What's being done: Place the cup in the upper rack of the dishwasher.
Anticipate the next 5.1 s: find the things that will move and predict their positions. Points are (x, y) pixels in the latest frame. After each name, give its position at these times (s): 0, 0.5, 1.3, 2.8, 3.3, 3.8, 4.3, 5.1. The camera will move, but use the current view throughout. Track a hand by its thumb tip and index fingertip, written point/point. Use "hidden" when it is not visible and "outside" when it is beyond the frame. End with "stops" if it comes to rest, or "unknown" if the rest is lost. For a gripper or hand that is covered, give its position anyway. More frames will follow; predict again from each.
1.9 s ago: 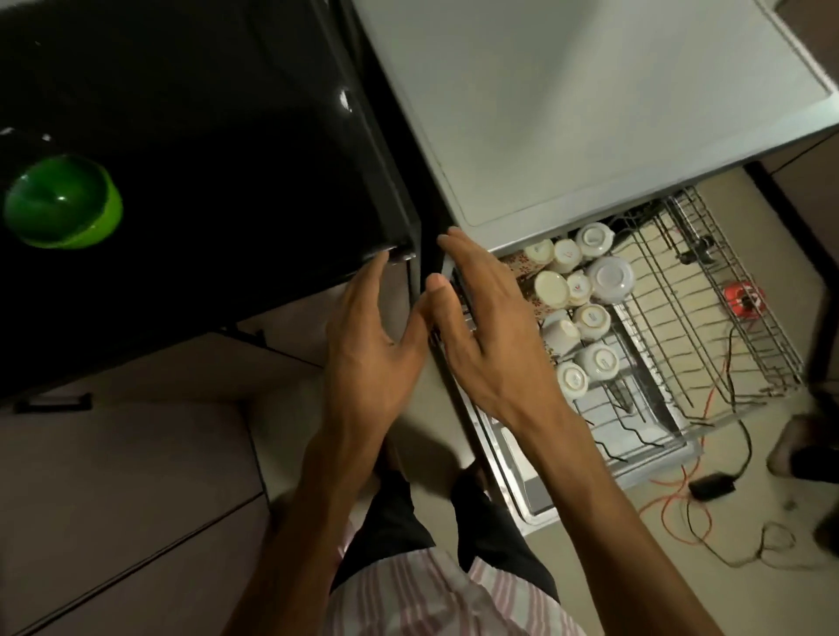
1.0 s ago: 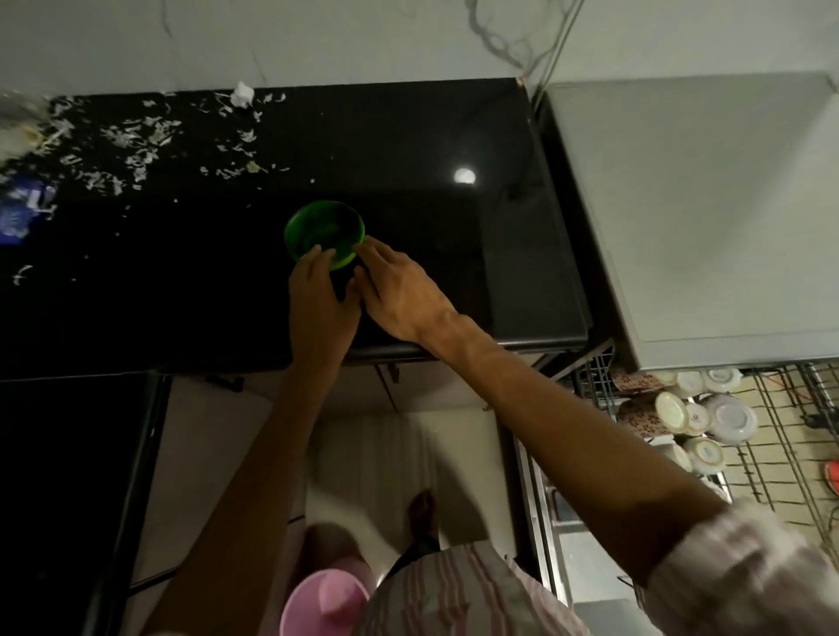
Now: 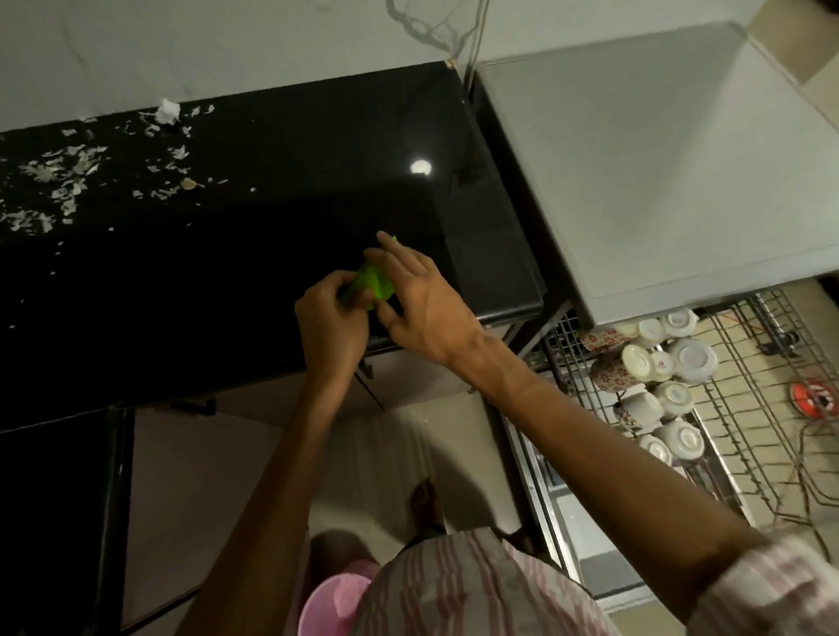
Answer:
green plastic bowl: (371, 283) (576, 331) (713, 406) (709, 408) (705, 408) (719, 407) stops
grey wire upper dishwasher rack: (701, 393) (701, 393) (701, 393) (701, 393) (701, 393) (701, 393) (701, 393) (718, 419)
left hand: (368, 292)/(370, 279) (555, 331)/(571, 331) (695, 400)/(687, 389) (722, 412)/(706, 401) (711, 415)/(707, 393) (734, 432)/(727, 405) (742, 502)/(720, 473) (744, 518)/(740, 529)
right hand: (380, 306)/(377, 252) (558, 373)/(607, 295) (704, 435)/(768, 377) (708, 435)/(727, 385) (705, 433)/(720, 384) (713, 444)/(731, 404) (735, 500)/(738, 462) (757, 514)/(748, 525)

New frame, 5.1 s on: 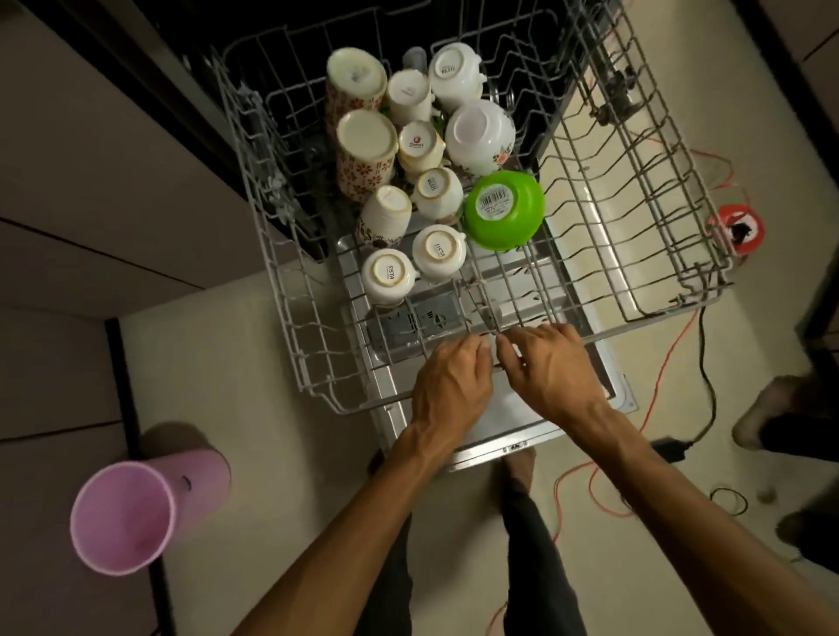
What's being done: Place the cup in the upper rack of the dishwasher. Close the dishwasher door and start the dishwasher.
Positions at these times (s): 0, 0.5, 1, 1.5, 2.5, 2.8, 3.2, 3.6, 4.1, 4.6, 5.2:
grey wire upper dishwasher rack: (465, 203) (481, 198) (481, 189) (453, 122) outside outside (422, 27) stops
left hand: (483, 342)/(484, 359) (500, 368)/(488, 364) (489, 374)/(488, 364) (457, 286)/(462, 271) (399, 91)/(406, 100) (399, 91)/(405, 101) (425, 158)/(412, 131) (454, 319)/(438, 304) (475, 420)/(486, 431) (466, 437)/(466, 455) (474, 446)/(465, 464)
right hand: (500, 334)/(502, 354) (537, 364)/(526, 351) (554, 362)/(528, 348) (526, 270)/(498, 254) (457, 91)/(430, 81) (459, 97)/(430, 82) (442, 130)/(446, 89) (465, 311)/(478, 280) (499, 407)/(505, 423) (509, 422)/(509, 434) (525, 418)/(517, 435)

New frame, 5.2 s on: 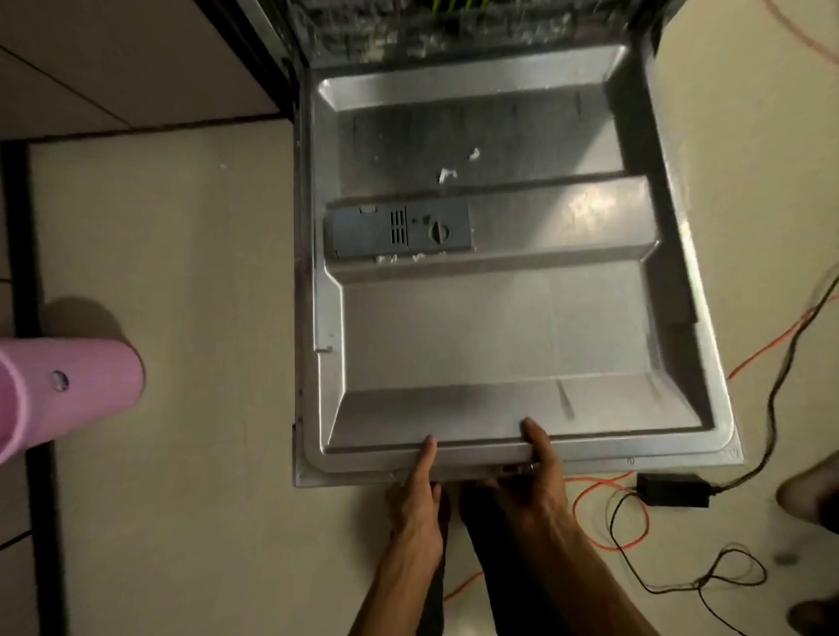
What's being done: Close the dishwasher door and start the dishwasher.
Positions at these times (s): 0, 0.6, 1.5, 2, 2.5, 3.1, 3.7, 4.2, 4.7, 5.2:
silver dishwasher door: (496, 269) (548, 202) outside outside outside outside stops
left hand: (437, 442)/(420, 458) (515, 495)/(231, 441) unknown
right hand: (524, 423)/(503, 439) (694, 358)/(624, 414) unknown

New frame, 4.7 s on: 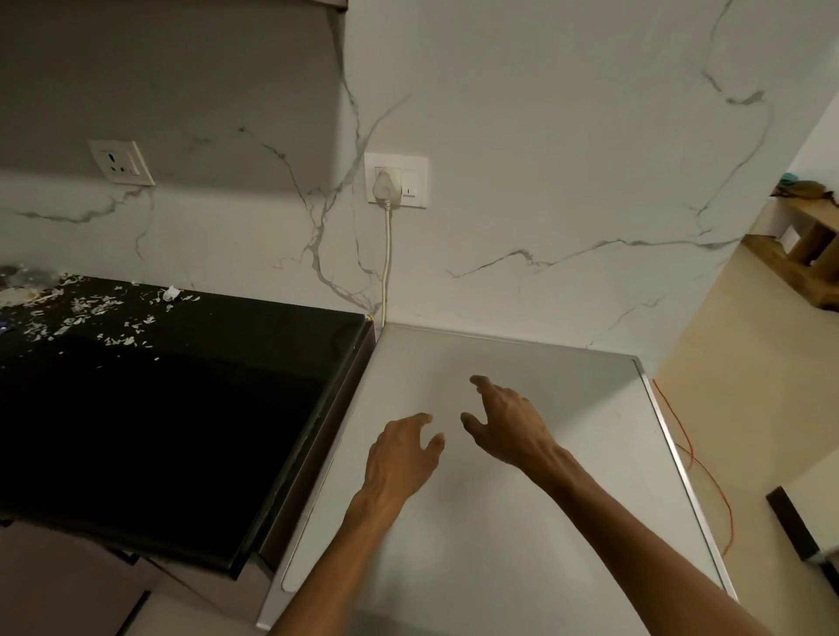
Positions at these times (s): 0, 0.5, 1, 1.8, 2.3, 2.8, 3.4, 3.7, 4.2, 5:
left hand: (445, 426)/(430, 405) (429, 345)/(418, 334) (414, 337)/(408, 331) (426, 405)/(414, 389) (438, 474)/(423, 448) (425, 557)/(410, 522) outside/(362, 589) outside/(354, 595) outside/(349, 597) outside/(351, 606)
right hand: (459, 403)/(471, 364) (418, 249)/(416, 205) (412, 248)/(409, 194) (433, 387)/(453, 362) (448, 473)/(469, 441) (434, 570)/(462, 528) outside/(471, 603) outside/(482, 625) outside/(488, 625) outside/(494, 628)

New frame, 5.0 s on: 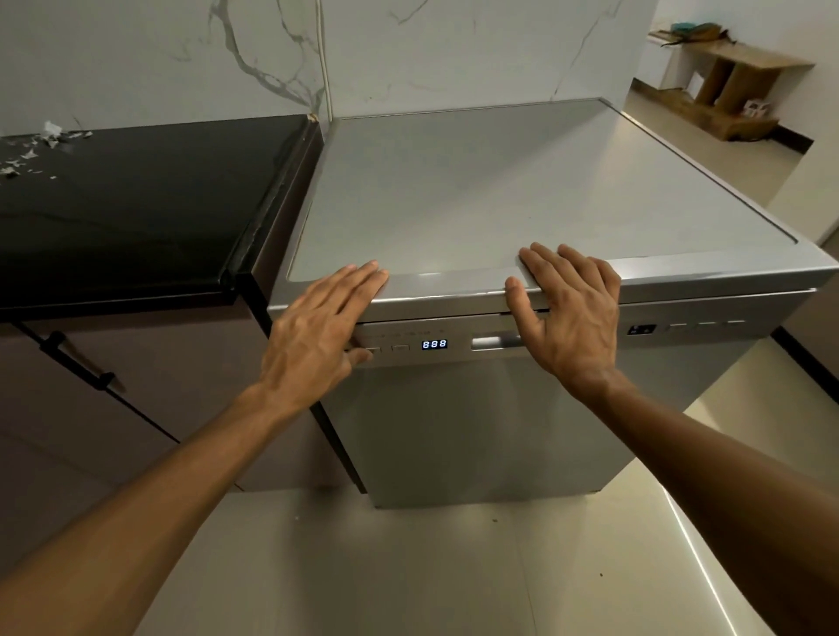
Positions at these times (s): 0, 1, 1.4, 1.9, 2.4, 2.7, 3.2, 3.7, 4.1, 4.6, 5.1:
left hand: (369, 365)/(375, 269) (373, 358)/(376, 268) (376, 358)/(375, 269) (376, 358)/(375, 269) (402, 342)/(377, 266) (394, 303)/(378, 265) (395, 302)/(380, 266) (395, 300)/(380, 264) (404, 302)/(378, 263) (402, 279)/(385, 243) (401, 280)/(373, 242)
right hand: (517, 278)/(531, 252) (518, 277)/(531, 251) (517, 277)/(530, 250) (516, 277)/(528, 251) (580, 327)/(596, 256) (692, 336)/(710, 246) (741, 331)/(741, 245) (734, 328)/(739, 246) (713, 330)/(733, 270) (552, 261)/(563, 227) (547, 262)/(561, 227)

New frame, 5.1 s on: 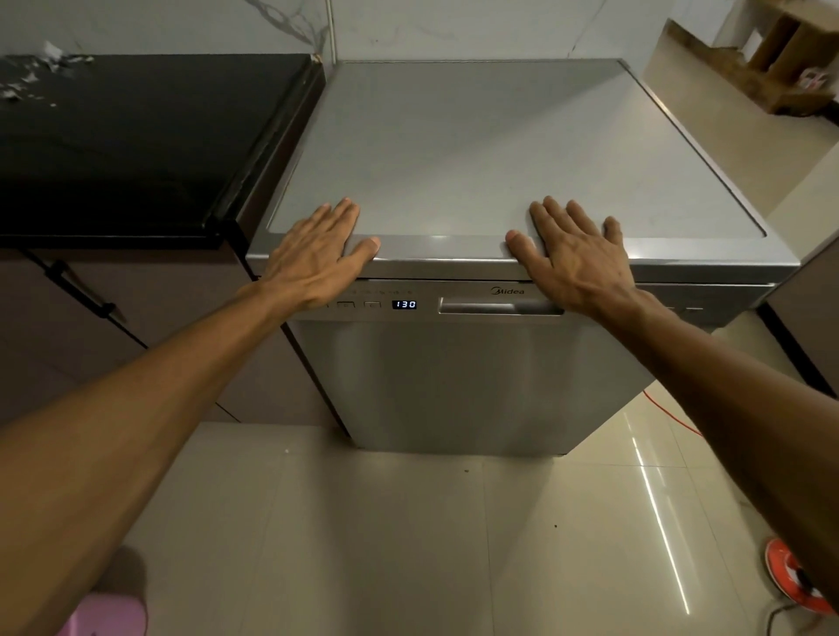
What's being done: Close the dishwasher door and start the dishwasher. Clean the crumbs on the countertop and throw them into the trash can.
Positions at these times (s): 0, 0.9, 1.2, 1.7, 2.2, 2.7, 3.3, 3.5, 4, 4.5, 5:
left hand: (374, 241)/(353, 201) (373, 243)/(350, 200) (280, 222)/(248, 166) outside outside outside outside outside outside outside outside
right hand: (514, 235)/(537, 201) (462, 229)/(497, 223) (299, 197)/(351, 184) outside/(91, 77) outside outside outside outside outside outside outside

